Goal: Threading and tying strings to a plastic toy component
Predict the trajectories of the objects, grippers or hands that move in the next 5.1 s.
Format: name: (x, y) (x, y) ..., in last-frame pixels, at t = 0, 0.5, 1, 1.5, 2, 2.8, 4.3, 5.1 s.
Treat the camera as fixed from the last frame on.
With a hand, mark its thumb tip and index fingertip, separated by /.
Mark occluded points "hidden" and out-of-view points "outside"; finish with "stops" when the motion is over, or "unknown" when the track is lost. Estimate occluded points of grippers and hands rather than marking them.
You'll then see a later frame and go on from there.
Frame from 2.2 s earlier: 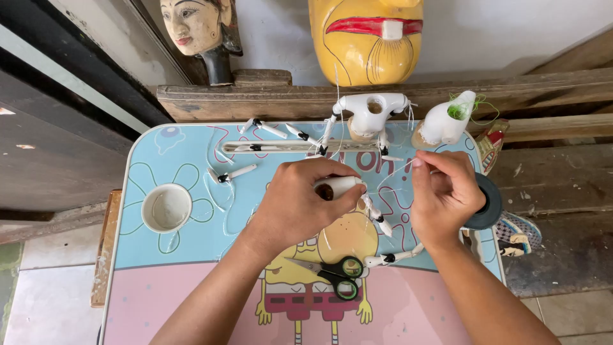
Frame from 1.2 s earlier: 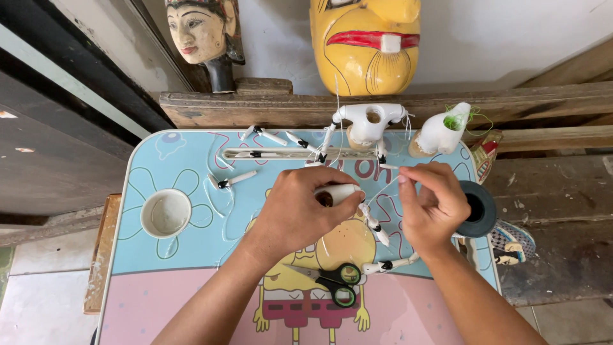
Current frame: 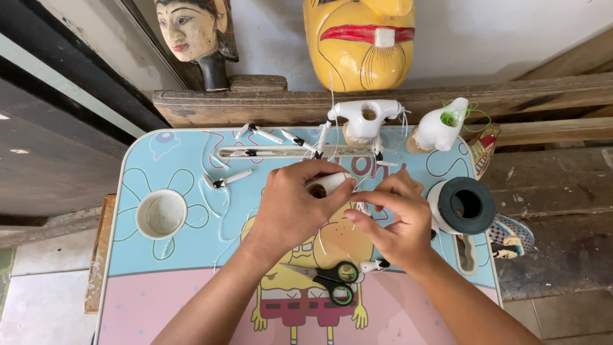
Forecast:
white puppet torso with one jointed arm: (329, 186) (322, 181) (314, 179) (311, 180) (316, 192) (322, 197) (310, 192) (317, 196)
thin white string: (352, 195) (352, 192) (351, 185) (351, 178) (359, 184) (364, 188) (346, 179) (350, 191)
left hand: (353, 185)/(346, 177) (344, 178)/(337, 170) (335, 176)/(328, 168) (335, 179)/(331, 171) (340, 184)/(342, 188) (344, 194)/(345, 198) (332, 189)/(333, 196) (338, 196)/(340, 203)
right hand: (346, 212)/(351, 199) (356, 200)/(356, 199) (364, 188)/(367, 188) (365, 189)/(365, 191) (363, 197)/(366, 201) (371, 204)/(379, 205) (385, 189)/(380, 184) (357, 217)/(359, 186)

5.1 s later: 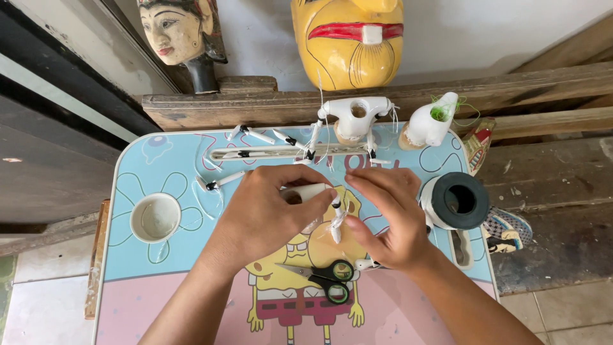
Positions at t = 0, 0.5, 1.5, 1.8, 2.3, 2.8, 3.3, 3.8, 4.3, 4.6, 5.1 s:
white puppet torso with one jointed arm: (307, 195) (313, 198) (325, 205) (327, 201) (328, 192) stops
thin white string: (340, 189) (341, 190) (355, 196) (358, 195) (354, 184) stops
left hand: (328, 194)/(331, 201) (337, 197)/(337, 201) (348, 206)/(349, 202) (351, 199)/(351, 189) (346, 190)/(346, 177) (346, 191)/(348, 176) (345, 189)/(347, 177) (346, 191)/(346, 179) (349, 191)/(349, 179) stops
right hand: (349, 215)/(350, 183) (343, 215)/(350, 197) (365, 200)/(365, 196) (366, 194)/(368, 195) (363, 186)/(362, 182) (353, 190)/(355, 171) (357, 188)/(358, 175) (358, 192)/(359, 181) (363, 186)/(356, 182) (360, 187)/(360, 184) (356, 189)/(352, 186)

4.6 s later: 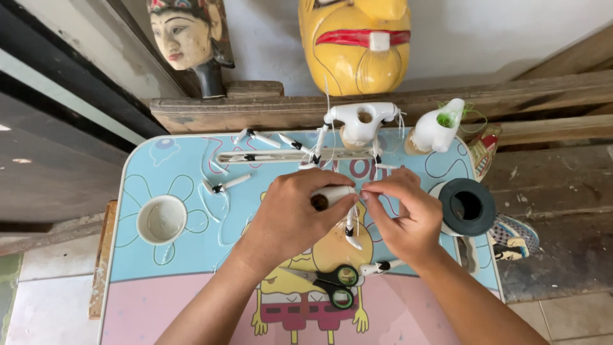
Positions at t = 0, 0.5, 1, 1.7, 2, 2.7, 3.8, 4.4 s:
white puppet torso with one jointed arm: (332, 197) (332, 197) (332, 196) (336, 199) (337, 200) (337, 197) (333, 185) (335, 183)
thin white string: (359, 194) (357, 192) (356, 190) (359, 196) (360, 195) (362, 194) (361, 181) (373, 173)
left hand: (353, 197)/(351, 184) (354, 198)/(352, 183) (353, 195)/(352, 182) (313, 206)/(344, 157) (312, 202)/(339, 167) (340, 205)/(331, 202) (315, 181)/(315, 184) (322, 177)/(324, 179)
right hand: (364, 192)/(365, 189) (360, 194)/(356, 191) (359, 192)/(358, 190) (348, 203)/(356, 182) (348, 203)/(353, 185) (348, 206)/(355, 189) (362, 195)/(367, 190) (393, 167)/(390, 161)

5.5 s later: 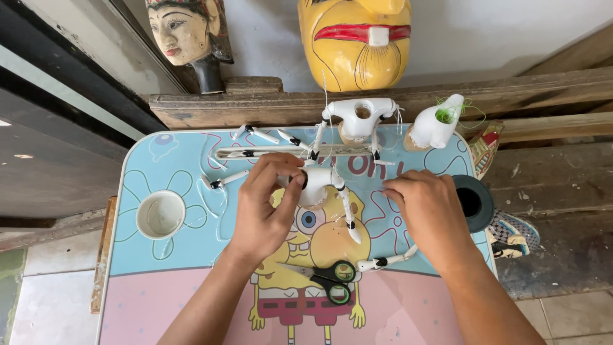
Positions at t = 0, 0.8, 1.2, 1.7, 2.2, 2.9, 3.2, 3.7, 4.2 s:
white puppet torso with one jointed arm: (315, 185) (302, 193) (303, 194) (301, 194) (301, 193) (304, 190) (308, 187) (308, 186) (300, 195)
thin white string: (364, 190) (355, 187) (353, 186) (348, 182) (352, 182) (357, 167) (373, 147) (379, 158) (370, 161)
left hand: (297, 177)/(300, 179) (281, 185)/(287, 194) (283, 187)/(287, 195) (280, 185)/(284, 194) (278, 183)/(282, 193) (280, 180)/(285, 189) (283, 175)/(287, 182) (278, 172)/(286, 177) (272, 172)/(278, 174)
right hand: (386, 188)/(383, 190) (382, 191)/(380, 184) (370, 185)/(363, 187) (374, 185)/(362, 186) (372, 191)/(369, 192) (399, 179)/(399, 176) (432, 160)/(431, 162) (453, 153)/(454, 157) (438, 163)/(439, 166)

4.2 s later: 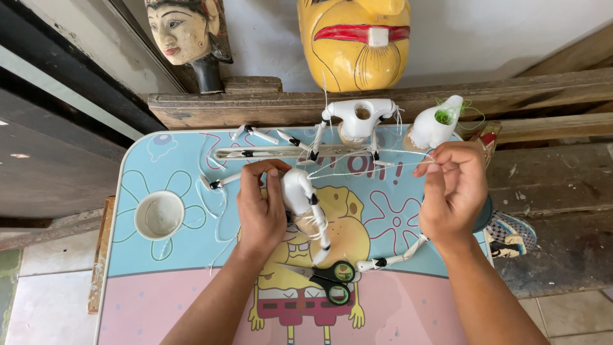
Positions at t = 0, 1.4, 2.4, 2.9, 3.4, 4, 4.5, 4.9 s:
left hand: (271, 172)/(276, 173) (250, 172)/(262, 172) (239, 166)/(249, 168) (239, 167)/(248, 168) (242, 167)/(252, 166) (246, 166)/(255, 171) (245, 165)/(253, 172) (241, 164)/(249, 169)
right hand: (436, 162)/(436, 165) (430, 167)/(432, 169) (407, 172)/(408, 175) (415, 169)/(414, 175) (418, 161)/(418, 169) (422, 167)/(420, 171) (427, 165)/(424, 167) (413, 173)/(414, 176)

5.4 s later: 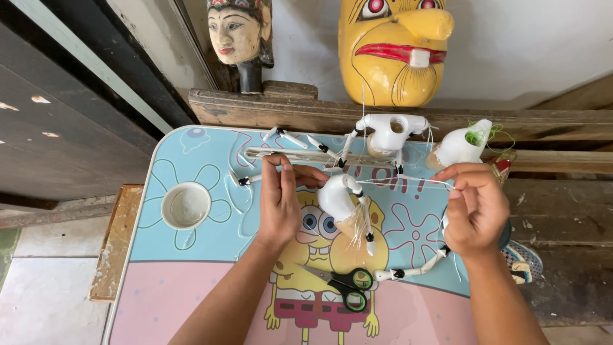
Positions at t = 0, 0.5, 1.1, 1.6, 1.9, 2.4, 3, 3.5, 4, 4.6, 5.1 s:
white puppet torso with one jointed arm: (338, 199) (339, 202) (340, 202) (350, 212) (357, 221) stops
thin white string: (402, 179) (399, 196) (391, 194) (380, 195) (381, 203) (386, 204) (385, 202) (387, 202) (388, 201) (388, 204) (335, 195)
white puppet torso with green string: (462, 147) (479, 156) (483, 162) stops
left hand: (286, 165)/(293, 173) (289, 165)/(296, 172) (290, 165)/(297, 173) (308, 175)/(315, 179) (320, 182)/(326, 188) (318, 181)/(325, 188) (321, 182)/(327, 189) (323, 184)/(329, 190) (317, 177)/(324, 184) (322, 179)/(328, 186) (311, 172)/(319, 179)
right hand: (456, 191)/(455, 191) (447, 208)/(443, 209) (436, 200)/(433, 208) (372, 217)/(386, 175) (359, 219)/(365, 188) (382, 210)/(383, 195) (382, 211)/(383, 199) (382, 212)/(386, 201) (386, 208)/(386, 196) (368, 212)/(369, 194) (375, 211)/(376, 194)

